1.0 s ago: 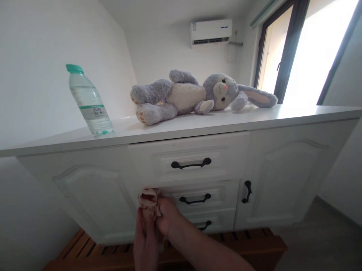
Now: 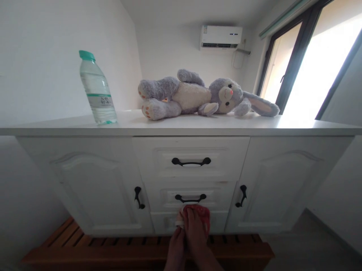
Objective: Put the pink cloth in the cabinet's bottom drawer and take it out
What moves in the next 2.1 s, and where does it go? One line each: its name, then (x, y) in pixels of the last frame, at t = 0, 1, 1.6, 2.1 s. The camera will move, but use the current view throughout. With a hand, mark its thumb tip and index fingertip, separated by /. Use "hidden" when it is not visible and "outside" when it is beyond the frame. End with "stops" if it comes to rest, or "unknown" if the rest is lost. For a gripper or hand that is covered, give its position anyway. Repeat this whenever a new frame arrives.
pink and white cloth: (197, 216) (216, 195) (165, 208) (203, 199)
left hand: (188, 229)/(188, 224) (216, 207)/(220, 199) (161, 216)/(163, 210) (145, 239)/(155, 240)
right hand: (185, 216)/(184, 212) (216, 205)/(218, 195) (161, 208)/(160, 204) (196, 206)/(197, 198)

